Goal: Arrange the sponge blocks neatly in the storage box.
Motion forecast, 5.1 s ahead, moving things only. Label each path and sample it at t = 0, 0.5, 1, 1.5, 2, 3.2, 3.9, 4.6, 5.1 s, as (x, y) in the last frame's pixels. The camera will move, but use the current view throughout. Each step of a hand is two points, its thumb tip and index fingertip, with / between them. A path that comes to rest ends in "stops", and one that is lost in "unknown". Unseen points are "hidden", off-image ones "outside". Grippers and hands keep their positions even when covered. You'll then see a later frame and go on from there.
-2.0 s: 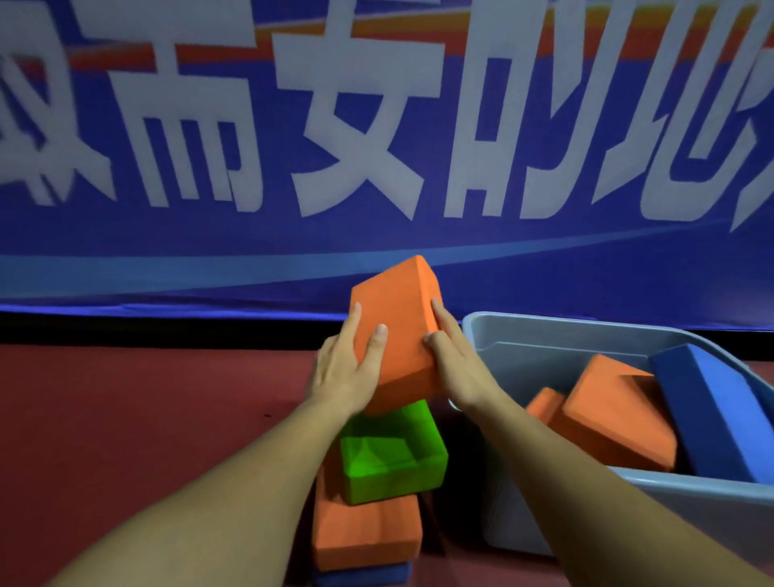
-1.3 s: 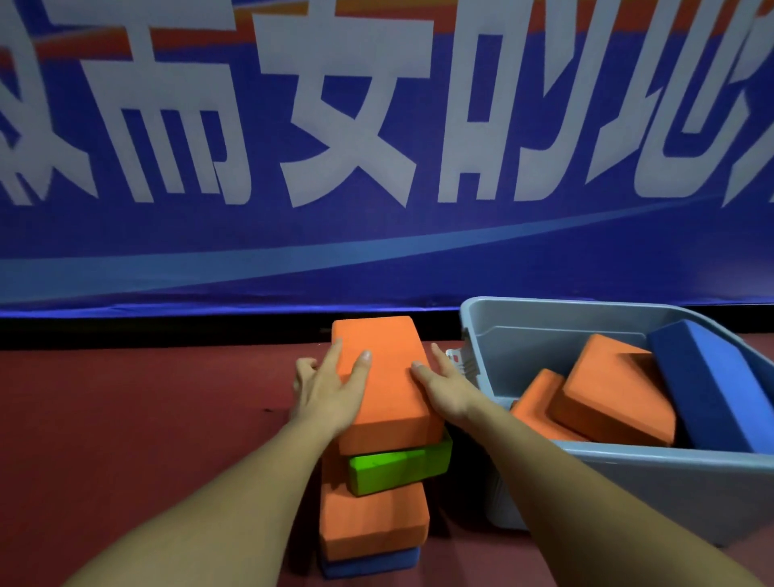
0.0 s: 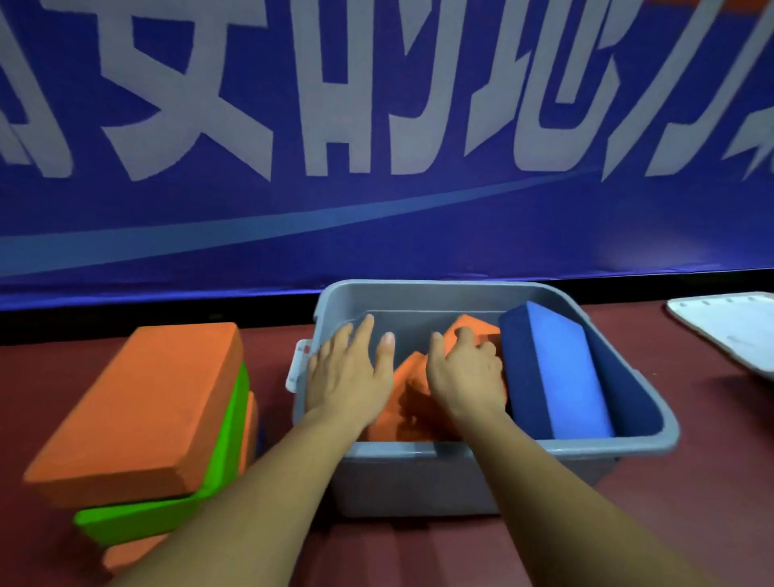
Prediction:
orange sponge block: (457, 357) (460, 363) (467, 359) (422, 337) (411, 309) (373, 317) (367, 319) (369, 307) (345, 303)
orange sponge block: (397, 405) (397, 405) (397, 405) (397, 405) (397, 405) (397, 405) (397, 405) (413, 420) (405, 401)
left hand: (387, 337)/(367, 313) (434, 338)/(419, 323) (443, 358)/(437, 344) (409, 303)/(398, 287) (382, 270)/(363, 252) (369, 287)/(369, 273) (361, 281)/(357, 270) (440, 319)/(427, 303) (401, 316)/(395, 303)
right hand: (440, 335)/(458, 337) (470, 354)/(485, 346) (469, 368)/(469, 377) (445, 322)/(448, 314) (444, 278)/(444, 293) (389, 272)/(379, 281) (395, 274)/(389, 294) (435, 333)/(431, 364) (415, 334)/(440, 342)

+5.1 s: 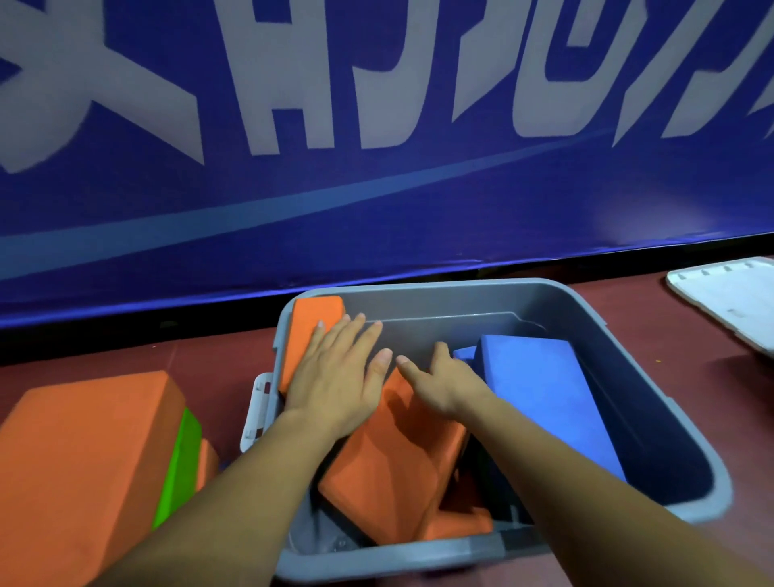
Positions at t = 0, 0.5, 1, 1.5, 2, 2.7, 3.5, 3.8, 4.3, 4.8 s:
orange sponge block: (308, 339) (309, 344) (331, 378) (323, 363) stops
orange sponge block: (393, 458) (401, 452) (430, 427) (438, 428) (384, 442) (332, 448) (328, 476) (327, 480) (322, 477) (329, 476)
left hand: (383, 351)/(374, 325) (365, 369)/(358, 323) (361, 363)/(350, 331) (409, 365)/(392, 340) (357, 358)/(365, 326) (310, 360)/(313, 324) (326, 415)/(318, 345) (351, 451)/(323, 358) (349, 446)/(321, 366) (363, 409)/(322, 355)
right hand: (401, 358)/(431, 360) (411, 368)/(435, 376) (407, 350)/(421, 331) (432, 349)/(444, 339) (388, 343)/(411, 327) (334, 344)/(368, 318) (342, 391)/(360, 345) (321, 413)/(341, 362) (329, 408)/(350, 363) (338, 399)/(351, 366)

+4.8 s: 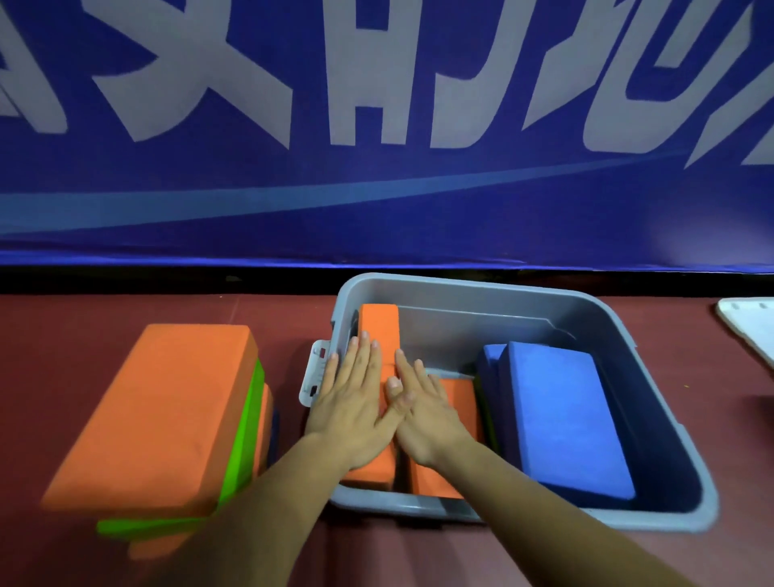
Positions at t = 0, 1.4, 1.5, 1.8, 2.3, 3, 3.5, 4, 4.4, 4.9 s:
orange sponge block: (379, 333) (393, 340) (394, 340) (387, 339) stops
orange sponge block: (373, 433) (385, 428) (387, 428) (398, 432) (396, 428) (403, 417) stops
orange sponge block: (445, 436) (445, 436) (445, 436) (445, 436) (445, 436) (445, 436) (445, 436) (445, 436) (452, 440) (461, 435)
left hand: (410, 388)/(375, 336) (409, 387)/(371, 358) (413, 391)/(374, 360) (433, 390)/(389, 364) (451, 397)/(392, 356) (491, 379)/(446, 349) (513, 368)/(479, 348) (428, 375)/(415, 349) (423, 368)/(403, 346) (425, 364)/(406, 345)
right hand: (386, 375)/(397, 348) (402, 342)/(390, 323) (404, 341)/(392, 325) (394, 336)/(383, 319) (391, 331)/(380, 310) (499, 367)/(502, 337) (535, 345)/(536, 329) (435, 355)/(433, 345) (421, 384)/(425, 367) (432, 377)/(447, 378)

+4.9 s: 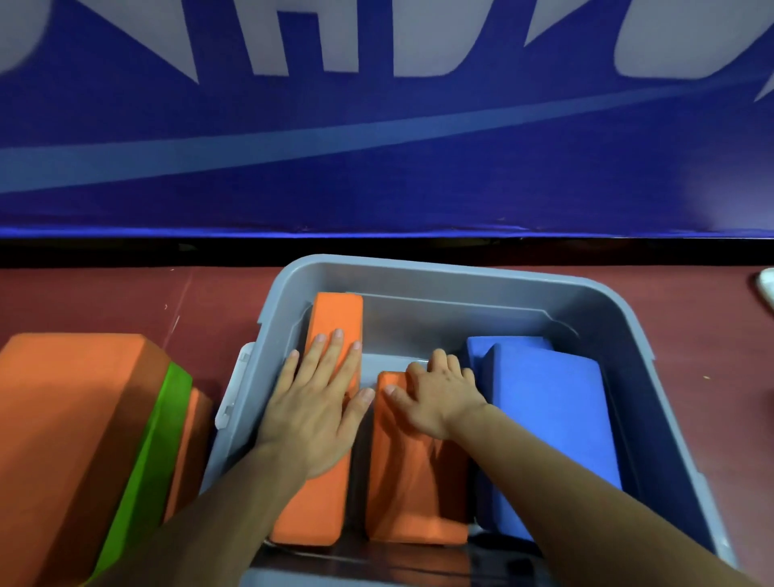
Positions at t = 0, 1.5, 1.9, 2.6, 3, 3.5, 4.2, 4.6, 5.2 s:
orange sponge block: (314, 474) (314, 474) (314, 474) (314, 474) (314, 474) (306, 483) (296, 479) (295, 478) (300, 473)
orange sponge block: (417, 460) (409, 450) (410, 408) (378, 359) (380, 365) (375, 363) (369, 365) (370, 360) (382, 358)
blue sponge block: (550, 433) (550, 433) (550, 433) (550, 433) (550, 433) (550, 433) (550, 433) (550, 433) (554, 465)
left hand: (368, 384)/(356, 348) (403, 422)/(403, 391) (409, 394)/(404, 360) (363, 360)/(350, 314) (341, 402)/(335, 340) (325, 413)/(313, 358) (329, 413)/(336, 365) (330, 413)/(331, 359) (489, 381)/(472, 345)
right hand: (389, 385)/(413, 380) (452, 394)/(465, 370) (436, 360)/(461, 326) (401, 314)/(413, 306) (406, 353)/(429, 336) (352, 404)/(349, 403) (367, 397)/(374, 358) (356, 385)/(378, 346) (555, 381)/(579, 354)

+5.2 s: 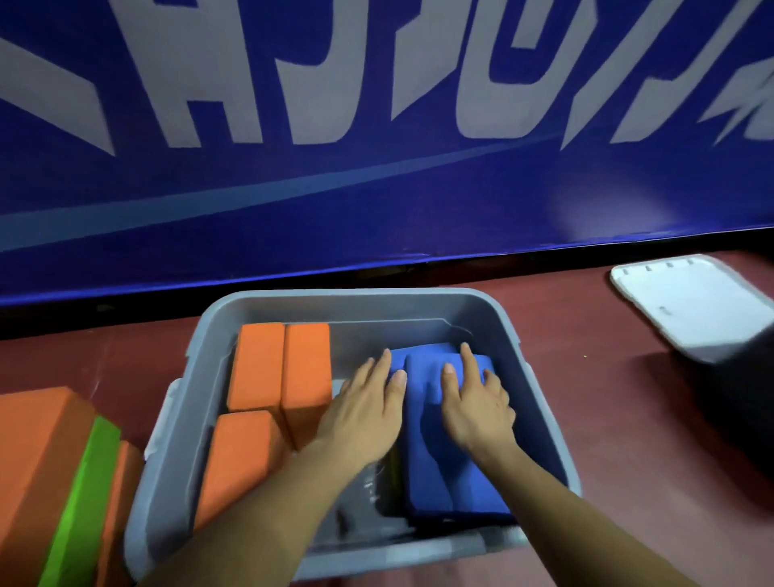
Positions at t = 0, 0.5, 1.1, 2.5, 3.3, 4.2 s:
blue sponge block: (457, 436) (447, 436) (378, 453) (298, 479) (298, 480) (313, 460)
blue sponge block: (404, 366) (404, 366) (404, 366) (404, 366) (404, 366) (429, 405)
left hand: (397, 377)/(385, 351) (417, 360)/(386, 334) (334, 389)/(336, 368) (288, 422)/(282, 382) (289, 427)/(290, 406) (424, 436)/(410, 405)
right hand: (449, 368)/(467, 345) (478, 339)/(491, 343) (401, 345)/(410, 365) (327, 418)/(330, 392) (298, 428)/(326, 386) (451, 404)/(472, 400)

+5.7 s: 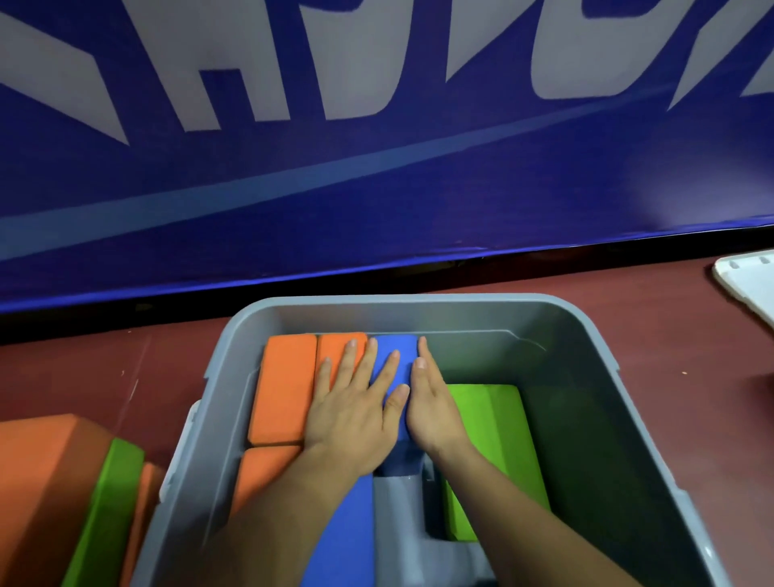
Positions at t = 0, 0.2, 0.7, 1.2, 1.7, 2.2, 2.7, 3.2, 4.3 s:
blue sponge block: (395, 393) (400, 397) (413, 389) (422, 390) (414, 385) (415, 500) stops
green sponge block: (493, 454) (493, 454) (489, 464) (480, 457) (473, 454) (539, 506) outside outside (412, 557)
left hand: (400, 390)/(396, 344) (404, 391)/(397, 349) (444, 424)/(424, 401) (451, 429)/(432, 397) (448, 427)/(435, 398) (498, 413)/(466, 366) (491, 405)/(462, 310) (453, 510)/(431, 381) (399, 474)/(393, 444)
right hand: (422, 360)/(422, 340) (425, 358)/(429, 337) (500, 430)/(533, 433) (486, 431)/(510, 422) (462, 437)/(483, 391) (554, 366)/(539, 366) (551, 361)/(523, 336) (470, 399)/(447, 383) (423, 471)/(445, 433)

